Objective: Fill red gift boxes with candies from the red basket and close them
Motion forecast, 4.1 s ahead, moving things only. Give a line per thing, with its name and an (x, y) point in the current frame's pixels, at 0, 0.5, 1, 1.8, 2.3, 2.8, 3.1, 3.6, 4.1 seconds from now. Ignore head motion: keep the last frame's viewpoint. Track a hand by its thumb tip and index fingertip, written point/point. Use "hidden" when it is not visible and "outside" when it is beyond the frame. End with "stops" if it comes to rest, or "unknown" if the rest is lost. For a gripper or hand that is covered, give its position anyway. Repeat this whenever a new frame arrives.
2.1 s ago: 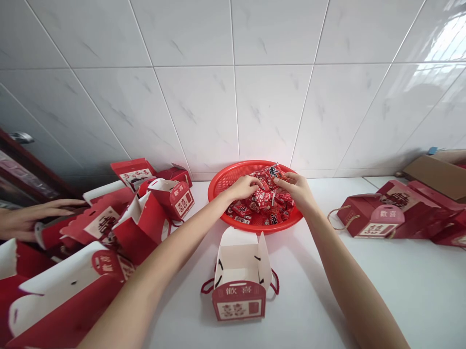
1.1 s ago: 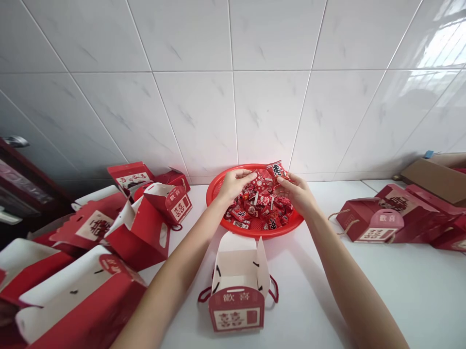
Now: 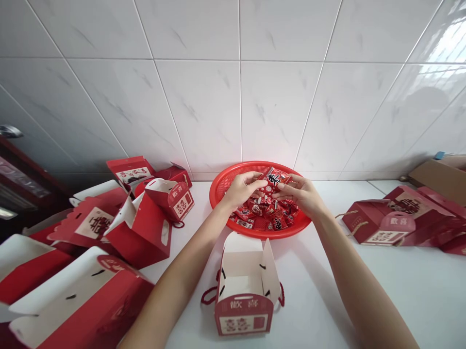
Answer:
red snack packet with black character: (275, 177) (272, 179) (274, 187) (282, 182) (282, 182) (287, 176) (291, 174) stops
handful of small red wrapped candies: hidden hidden hidden hidden hidden (262, 199) (259, 189) (253, 180) (256, 181)
left hand: (269, 182)/(269, 180) (272, 180)/(269, 182) (271, 188)/(271, 187) (231, 217)/(246, 211) (237, 227)/(249, 215) (261, 199)/(261, 198) (258, 191)/(254, 195) (253, 186)/(252, 178) (251, 189)/(257, 185)
right hand: (277, 185)/(276, 183) (277, 181)/(272, 179) (269, 195)/(268, 193) (273, 186)/(274, 187) (273, 186)/(273, 187) (278, 180)/(279, 182) (281, 178)/(282, 180) stops

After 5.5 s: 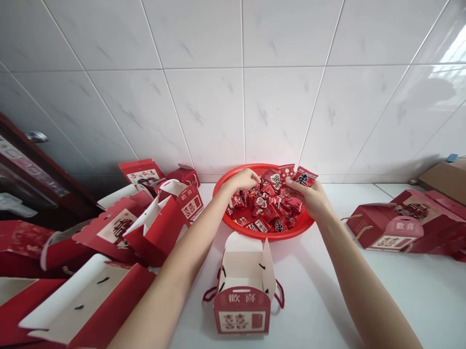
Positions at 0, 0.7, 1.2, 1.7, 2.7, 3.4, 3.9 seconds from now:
handful of small red wrapped candies: hidden (264, 186) (252, 178) (266, 186) hidden hidden (261, 181)
left hand: (261, 188)/(260, 187) (261, 190)/(268, 188) (250, 186)/(253, 174) (268, 192)/(271, 188) (264, 199)/(271, 202) (264, 197)/(272, 198) (256, 186)/(261, 187)

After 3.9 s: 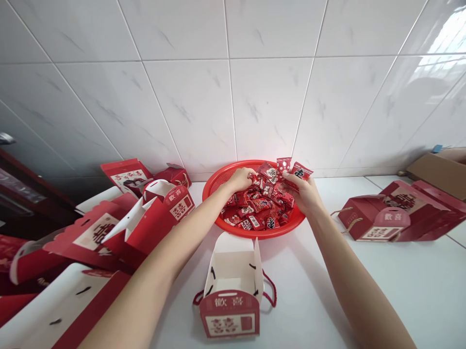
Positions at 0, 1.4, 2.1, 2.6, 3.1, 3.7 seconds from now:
red snack packet with black character: (301, 173) (301, 172) (305, 173) (292, 186) (315, 207) (300, 324)
red polka-dot snack packet: (277, 171) (278, 170) (269, 180) (262, 187) (263, 221) outside
handful of small red wrapped candies: (253, 178) hidden hidden hidden (229, 215) (225, 257)
left hand: (248, 183)/(253, 184) (260, 180)/(262, 177) (244, 189)/(251, 184) (255, 191)/(247, 206) (235, 205)/(229, 216) (220, 270)/(229, 283)
right hand: (280, 173)/(284, 174) (282, 173)/(285, 174) (278, 181)/(284, 187) (267, 195)/(275, 200) (273, 225)/(282, 221) outside

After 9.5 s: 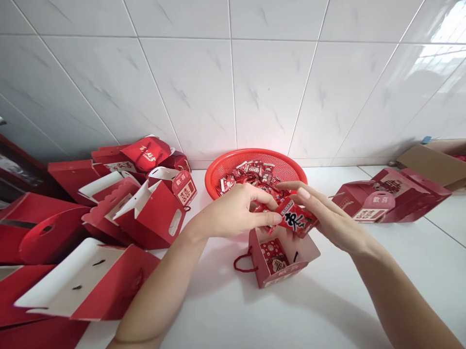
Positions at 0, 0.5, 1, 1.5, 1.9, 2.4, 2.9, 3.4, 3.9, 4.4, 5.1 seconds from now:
small red gift box with cord handles: (280, 254) (280, 254) (280, 254) (280, 254) (280, 254) (280, 254) (279, 258) (280, 276) (278, 283) (283, 281) (292, 278)
red snack packet with black character: (296, 217) (284, 190) (284, 196) (287, 204) (286, 204) (301, 204) (293, 260) (288, 259) (276, 274) (273, 278) (278, 277)
handful of small red wrapped candies: hidden hidden hidden hidden hidden (271, 201) (252, 236) hidden hidden hidden (284, 211)
left hand: (284, 218)/(278, 225) (275, 192)/(269, 200) (279, 191)/(267, 202) (282, 197)/(274, 203) (285, 195)/(281, 199) (271, 198)/(285, 192) (253, 242)/(246, 253) (245, 268)/(243, 271) (243, 270)/(246, 272) unknown
right hand: (291, 196)/(276, 187) (290, 205)/(291, 178) (290, 210)/(287, 185) (286, 207)/(280, 195) (286, 209)/(281, 198) (305, 206)/(292, 185) (304, 266)/(288, 269) (301, 260)/(285, 261) (288, 272)/(268, 271) (296, 296)/(303, 310) (290, 216)/(291, 221)

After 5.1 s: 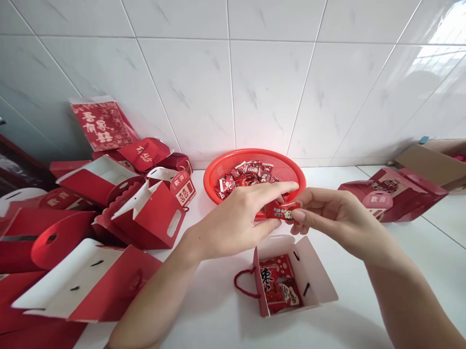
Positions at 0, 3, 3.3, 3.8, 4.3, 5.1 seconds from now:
small red gift box with cord handles: (290, 277) (280, 277) (273, 258) (271, 259) (270, 261) (272, 264)
handful of small red wrapped candies: (282, 210) hidden (269, 267) (269, 267) hidden hidden
left hand: (281, 218)/(299, 187) (257, 233)/(249, 246) (253, 219)/(246, 231) (261, 216)/(257, 222) (265, 243)/(264, 233) (266, 247)/(256, 252)

